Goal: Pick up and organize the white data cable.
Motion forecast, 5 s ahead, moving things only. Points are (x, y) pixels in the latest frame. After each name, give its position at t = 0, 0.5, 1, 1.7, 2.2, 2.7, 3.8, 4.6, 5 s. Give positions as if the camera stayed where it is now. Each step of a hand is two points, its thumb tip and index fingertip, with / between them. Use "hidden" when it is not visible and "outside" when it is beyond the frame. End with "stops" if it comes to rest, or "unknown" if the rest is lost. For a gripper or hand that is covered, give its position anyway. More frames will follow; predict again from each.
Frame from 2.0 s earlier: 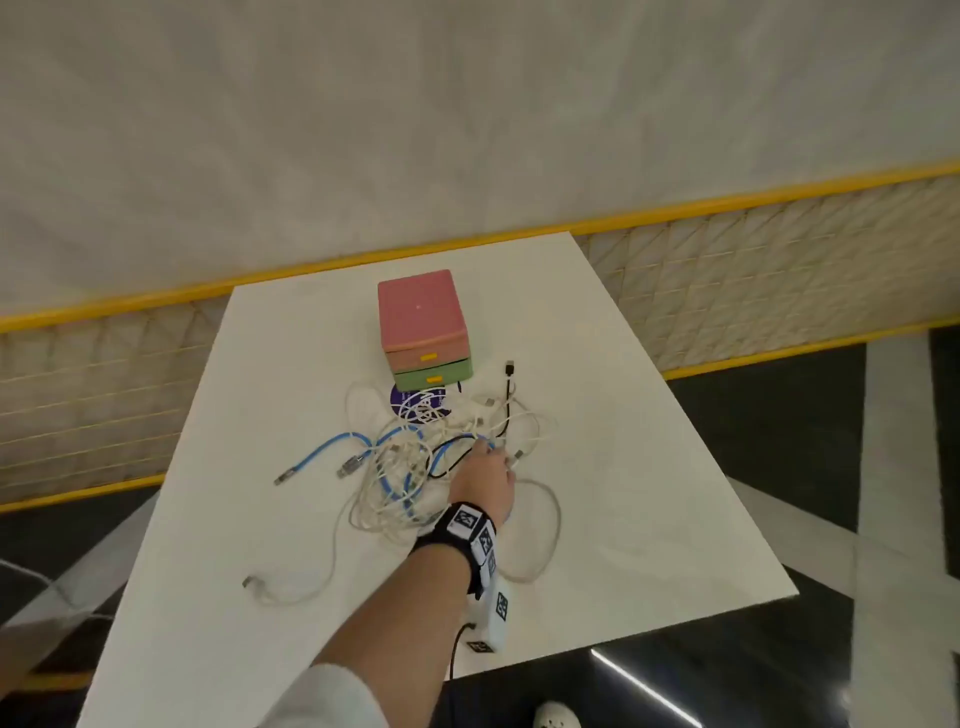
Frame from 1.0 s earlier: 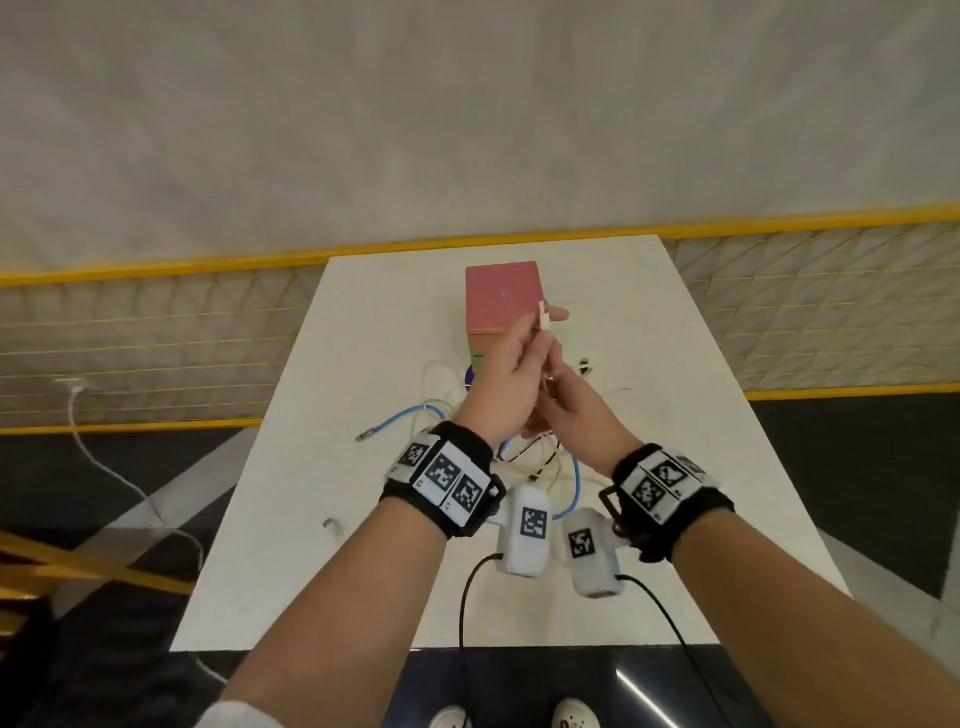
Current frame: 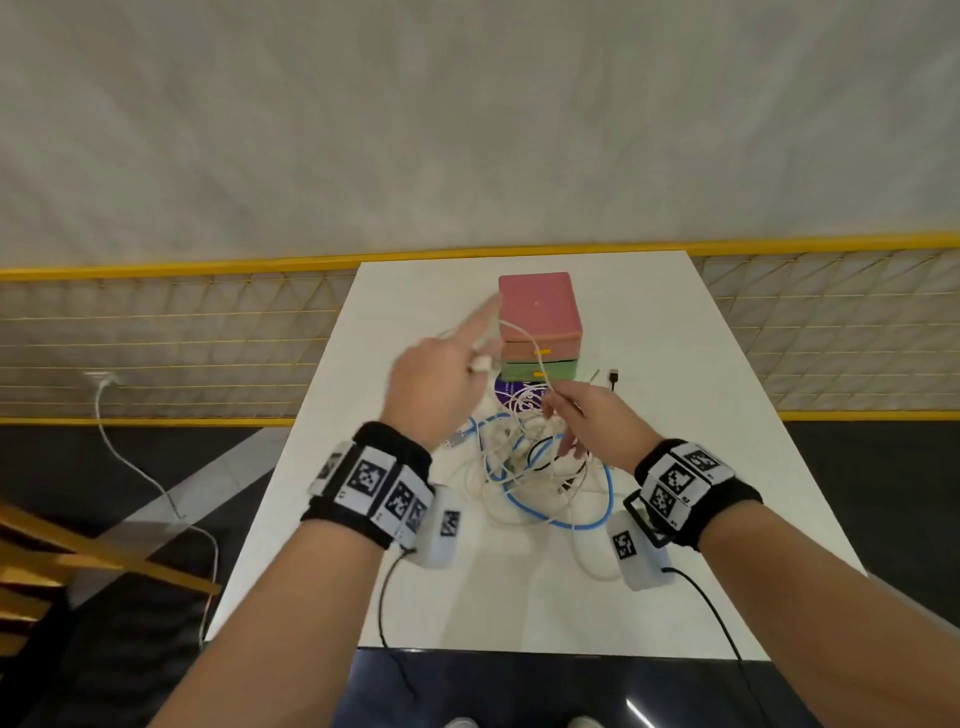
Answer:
bunch of white data cables: (525, 428) (525, 430) (525, 440) (514, 437) (508, 437) (454, 487) (395, 509) (421, 483) (393, 483)
left hand: (481, 357)/(494, 292) (429, 305)/(441, 264) (463, 369)/(488, 321) (437, 313)/(425, 245) (474, 374)/(486, 342) (491, 346)/(509, 382) (410, 376)/(431, 401) (428, 389)/(440, 406) (454, 352)/(446, 344)
right hand: (549, 394)/(549, 420) (559, 404)/(559, 428) (537, 363)/(522, 358) (558, 378)/(549, 395) (528, 431)/(529, 444) (440, 496)/(433, 452) (473, 536)/(452, 526) (442, 465)/(438, 466) (486, 451)/(483, 472)

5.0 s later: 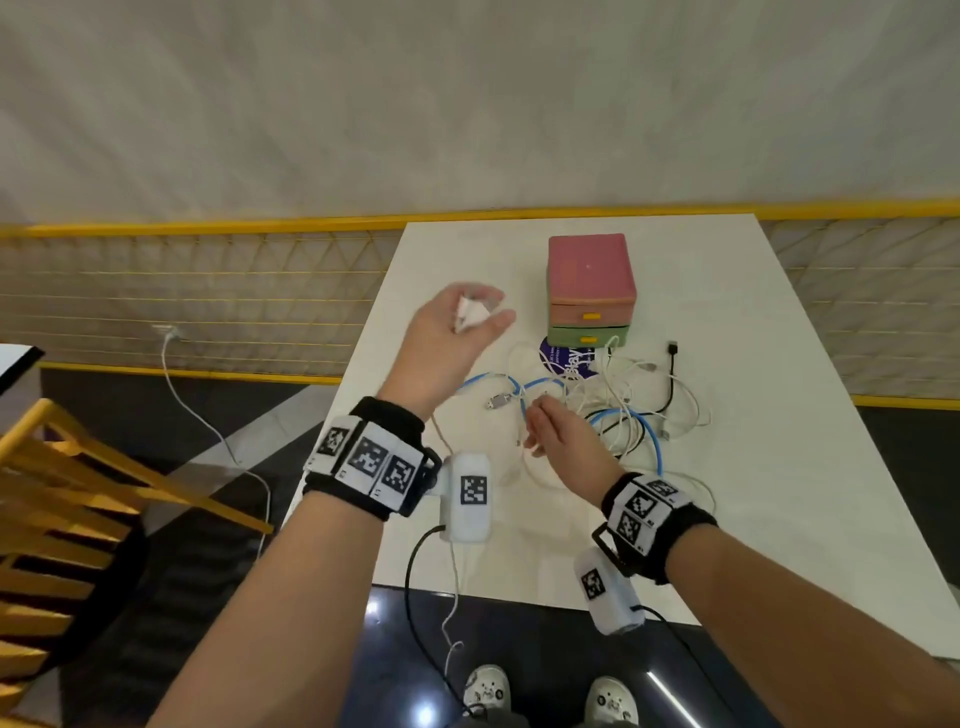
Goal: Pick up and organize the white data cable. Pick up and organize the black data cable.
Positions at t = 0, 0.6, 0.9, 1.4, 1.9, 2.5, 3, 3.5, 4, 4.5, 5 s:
bunch of white data cables: (442, 435) (462, 418) (484, 456) (510, 433) (452, 427) (485, 426) (468, 414) (439, 443) (462, 442) (457, 445) (476, 462)
left hand: (509, 306)/(501, 299) (471, 319)/(455, 314) (527, 349)/(515, 385) (521, 333)/(523, 357) (477, 295)/(438, 303) (523, 294)/(525, 321) (527, 276)/(515, 307) (464, 268)/(449, 268) (481, 250)/(488, 288) (457, 268)/(465, 302) (502, 322)/(496, 361)
right hand: (533, 411)/(530, 431) (528, 414)/(520, 438) (522, 386)/(508, 405) (527, 377)/(519, 398) (561, 378)/(558, 401) (554, 395)/(546, 422) (552, 358)/(535, 375) (535, 560)/(556, 565) (472, 543)/(456, 549) (567, 590)/(517, 559) (514, 480)/(517, 467)

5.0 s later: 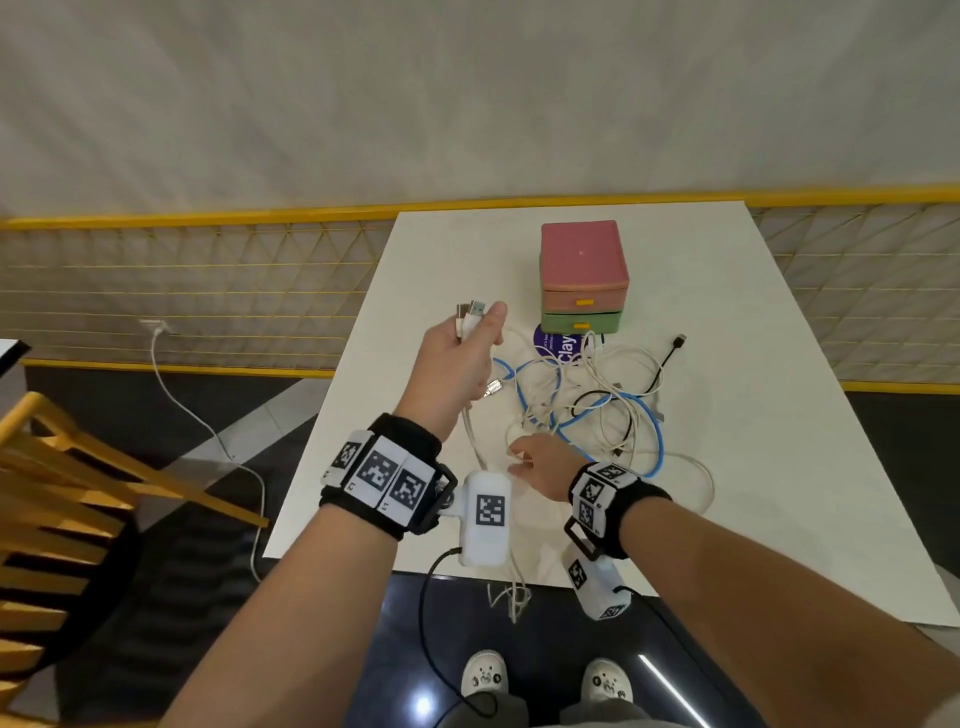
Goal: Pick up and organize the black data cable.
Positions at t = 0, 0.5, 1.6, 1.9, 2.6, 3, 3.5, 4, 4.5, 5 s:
bunch of white data cables: (474, 443) (474, 431) (464, 442) (456, 447) (517, 443) (482, 416) (501, 426) (503, 419) (476, 428) (474, 405)
left hand: (498, 304)/(493, 343) (504, 325)/(515, 339) (550, 367)/(535, 396) (503, 306)/(484, 263) (592, 333)/(590, 289) (477, 244)/(468, 223) (543, 285)/(531, 302) (552, 265)/(550, 285) (510, 326)/(532, 305) (497, 282)/(514, 282)
right hand: (511, 464)/(513, 451) (504, 432)/(489, 422) (563, 370)/(575, 400) (598, 383)/(611, 418) (601, 334)/(600, 357) (628, 350)/(624, 371) (615, 342)/(607, 353) (588, 386)/(584, 358) (544, 409)/(507, 396) (481, 427)/(473, 426)

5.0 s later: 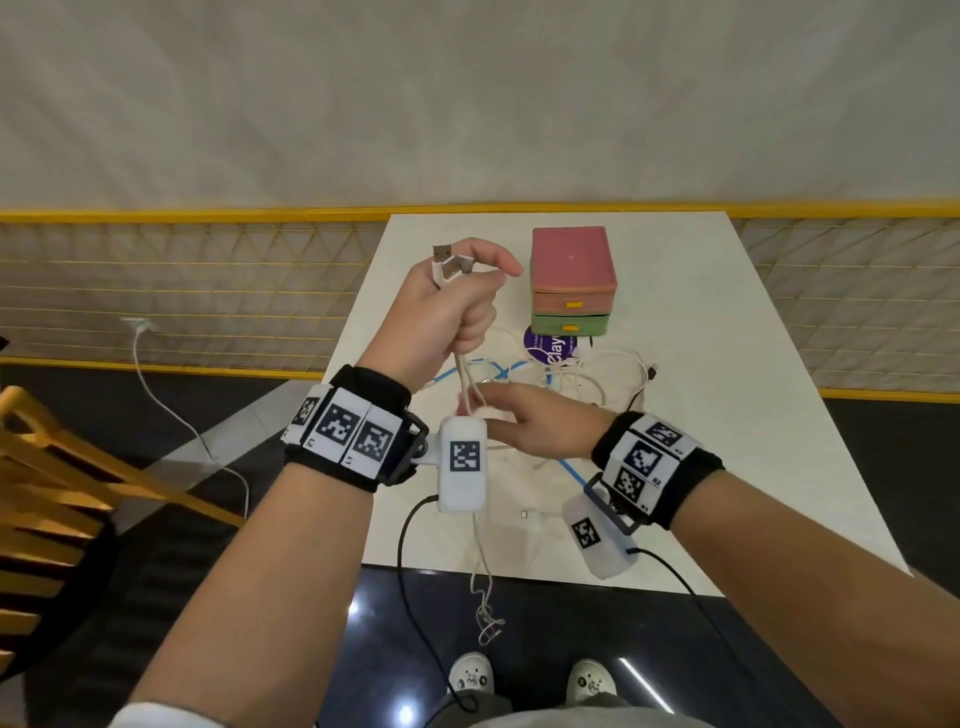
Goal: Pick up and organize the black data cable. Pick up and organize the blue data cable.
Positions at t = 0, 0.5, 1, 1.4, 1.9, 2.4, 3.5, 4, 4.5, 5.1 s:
bunch of white data cables: (468, 398) (428, 425) (445, 444) (463, 441) (453, 446) (449, 454) (458, 432) (455, 432) (451, 434) (450, 451)
left hand: (493, 277)/(509, 277) (487, 292)/(475, 331) (478, 300)/(470, 273) (533, 330)/(538, 337) (464, 297)/(442, 333) (456, 317)/(429, 351) (461, 265)/(491, 288) (460, 270)/(488, 287) (462, 276)/(476, 305) (472, 316)/(469, 331)
right hand: (475, 420)/(466, 420) (540, 390)/(550, 410) (519, 428)/(519, 448) (483, 483)/(474, 510) (548, 468)/(546, 489) (495, 428)/(485, 461) (471, 532)/(459, 533) (559, 517)/(538, 515) (494, 555)/(467, 533) (513, 480)/(499, 476)

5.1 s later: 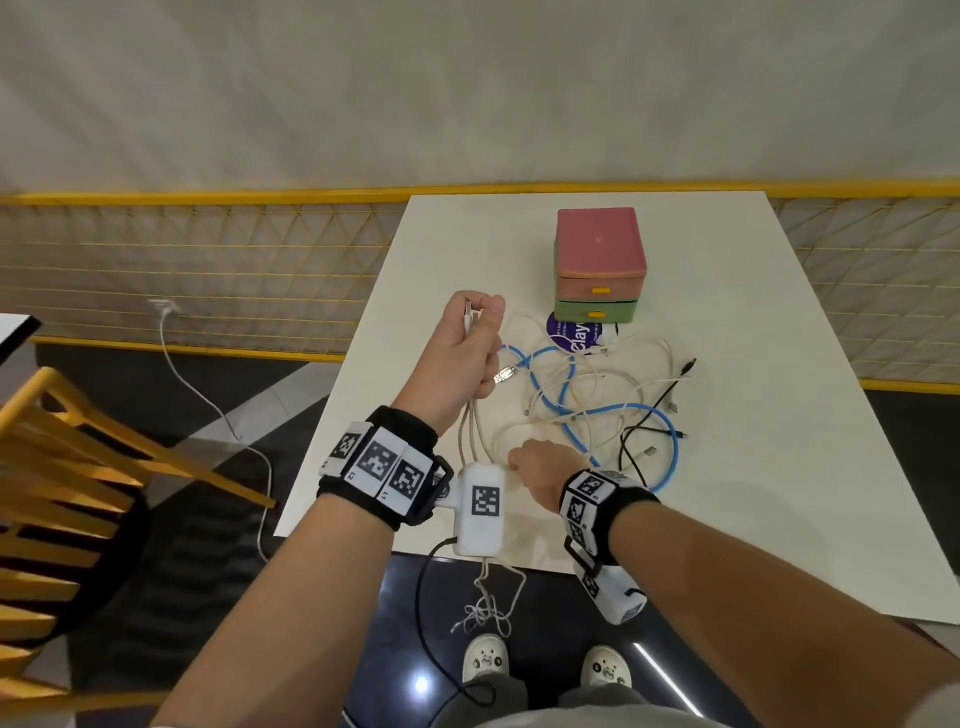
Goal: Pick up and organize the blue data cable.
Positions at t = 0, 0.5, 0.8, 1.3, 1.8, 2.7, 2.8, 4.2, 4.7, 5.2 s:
bunch of white data cables: (473, 443) (479, 431) (487, 410) (487, 394) (477, 418) (481, 412) (491, 423) (494, 429) (500, 415) (481, 438)
left hand: (497, 304)/(494, 319) (511, 330)/(513, 338) (506, 286)/(508, 276) (451, 235)/(478, 260) (552, 308)/(543, 343) (498, 244)/(495, 218) (567, 266)/(546, 213) (572, 245)/(560, 257) (525, 215)/(514, 240) (565, 290)/(548, 323)
right hand: (534, 471)/(520, 466) (526, 427)/(508, 413) (539, 425)/(520, 410) (542, 429)/(529, 425) (614, 304)/(617, 324) (621, 289)/(610, 300) (603, 269)/(606, 289) (616, 269)/(618, 286) (614, 302)/(595, 302) (574, 461)/(608, 487)

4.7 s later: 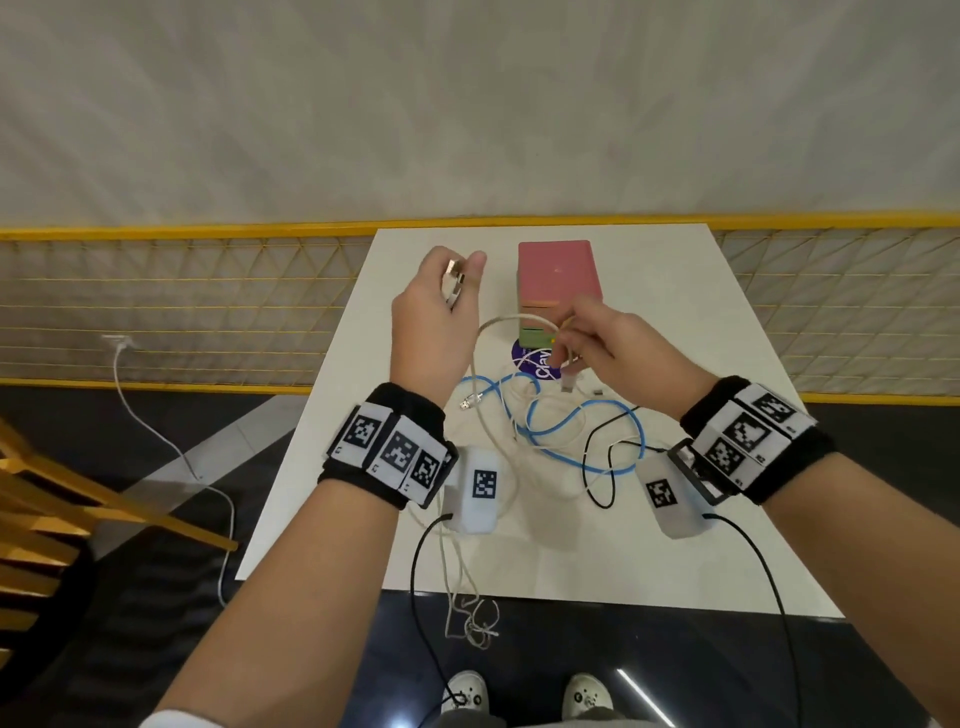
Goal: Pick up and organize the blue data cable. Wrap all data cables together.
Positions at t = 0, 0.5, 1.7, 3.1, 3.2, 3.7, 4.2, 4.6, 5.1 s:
bunch of white data cables: (465, 443) (446, 466) (482, 469) (453, 484) (463, 496) (456, 464) (478, 449) (495, 449) (478, 440)
left hand: (481, 252)/(472, 275) (522, 321)/(508, 352) (534, 287)/(516, 336) (504, 363)/(508, 372) (531, 391)/(527, 395) (448, 341)/(455, 367) (481, 283)/(489, 314) (551, 313)/(542, 341) (501, 291)/(504, 304)
right hand: (569, 330)/(551, 331) (536, 485)/(570, 508) (455, 422)/(450, 417) (529, 454)/(525, 451) (527, 421)/(518, 417) (646, 343)/(636, 362) (613, 336)/(598, 353) (576, 327)/(569, 322) (568, 346)/(552, 334)

